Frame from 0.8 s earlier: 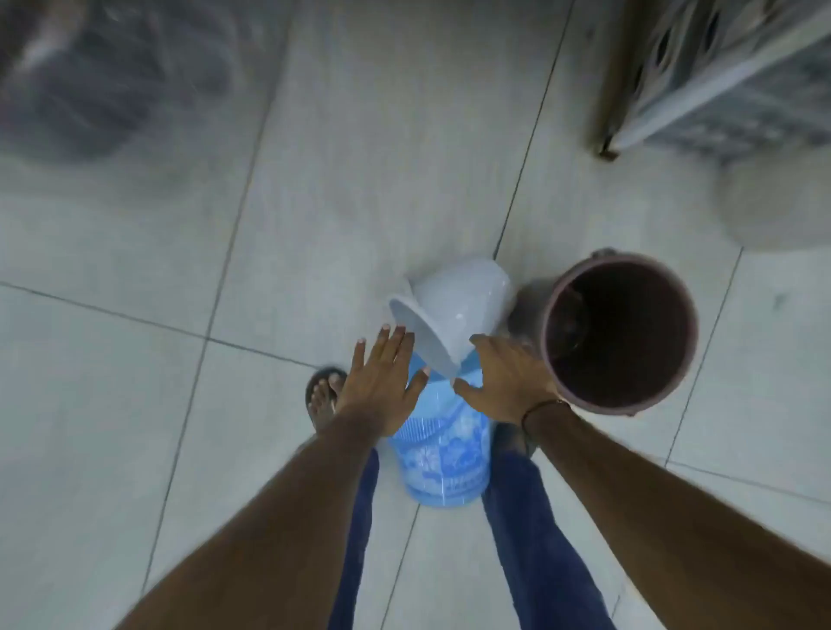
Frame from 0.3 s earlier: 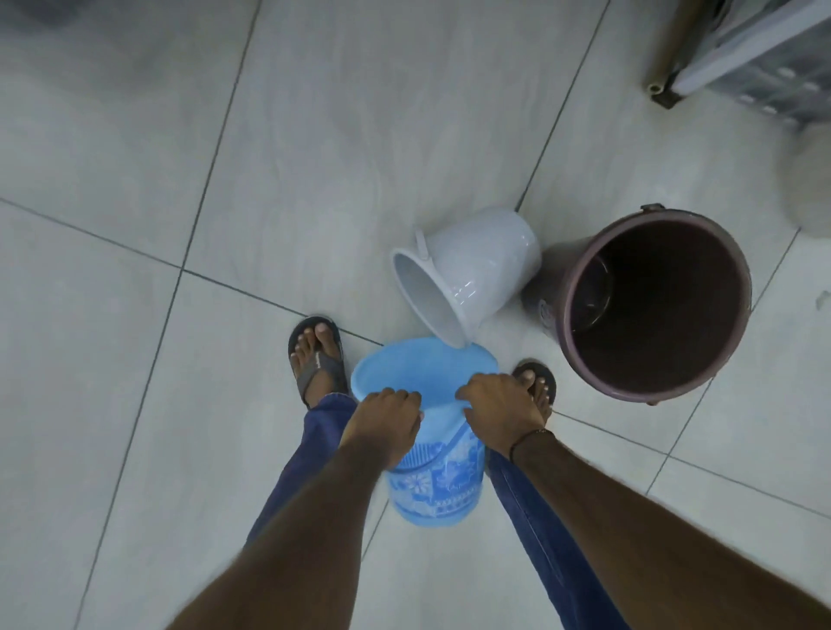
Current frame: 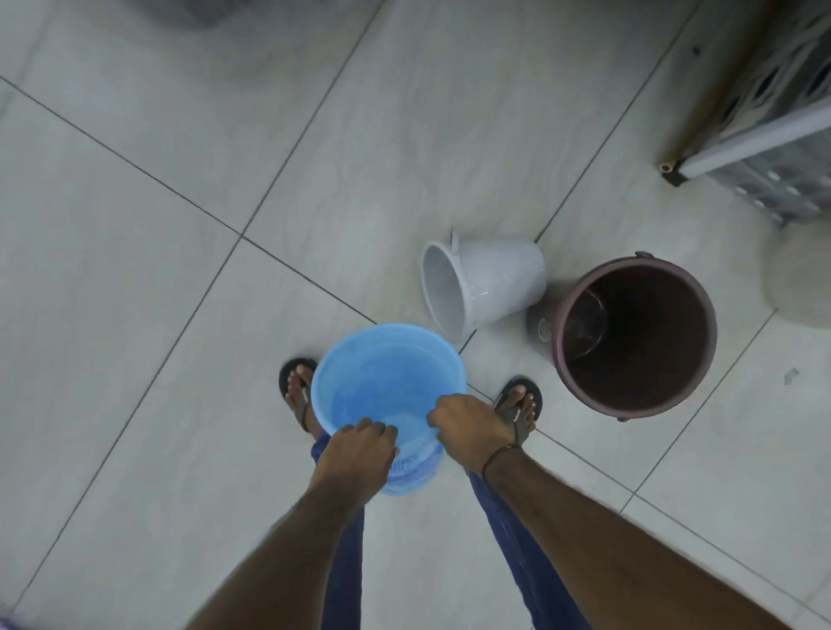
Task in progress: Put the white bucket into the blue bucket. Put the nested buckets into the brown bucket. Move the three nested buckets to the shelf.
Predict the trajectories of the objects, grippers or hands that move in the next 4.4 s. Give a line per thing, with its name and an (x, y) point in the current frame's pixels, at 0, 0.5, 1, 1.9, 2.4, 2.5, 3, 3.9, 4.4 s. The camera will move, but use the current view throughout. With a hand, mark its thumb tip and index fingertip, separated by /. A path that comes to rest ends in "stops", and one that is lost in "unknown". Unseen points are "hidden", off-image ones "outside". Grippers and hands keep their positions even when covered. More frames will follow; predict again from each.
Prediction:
blue plastic bucket: (391, 396) (328, 355) (326, 338) (326, 338) (326, 338) (326, 338) (326, 338) (332, 358) (377, 365)
small white bucket: (483, 282) (483, 282) (481, 299) (466, 253) (472, 251) (475, 247) (328, 327) (351, 361) (387, 357)
left hand: (387, 463)/(381, 457) (353, 439)/(360, 431) (453, 410)/(448, 392) (458, 302)/(467, 295) (451, 289)/(454, 280) (450, 294)/(453, 285) (237, 456)/(257, 440) (281, 337)/(266, 320) (316, 334)/(294, 314)
right hand: (452, 428)/(442, 427) (410, 389)/(405, 398) (464, 339)/(447, 329) (510, 281)/(502, 285) (531, 290)/(520, 293) (544, 298)/(531, 301) (378, 424)/(371, 433) (372, 358)/(407, 342) (442, 363)/(477, 347)

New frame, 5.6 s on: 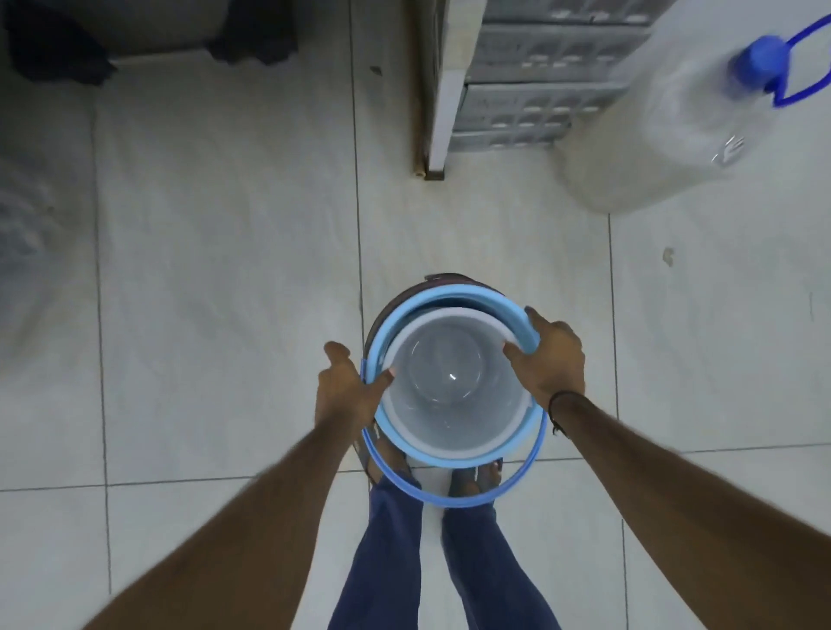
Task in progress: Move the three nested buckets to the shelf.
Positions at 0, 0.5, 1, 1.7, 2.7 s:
dark brown bucket: (435, 286) (448, 371) hidden hidden hidden
left hand: (392, 369)/(346, 357) (387, 352)/(362, 364) unknown
right hand: (504, 344)/(527, 313) (502, 352)/(521, 352) unknown

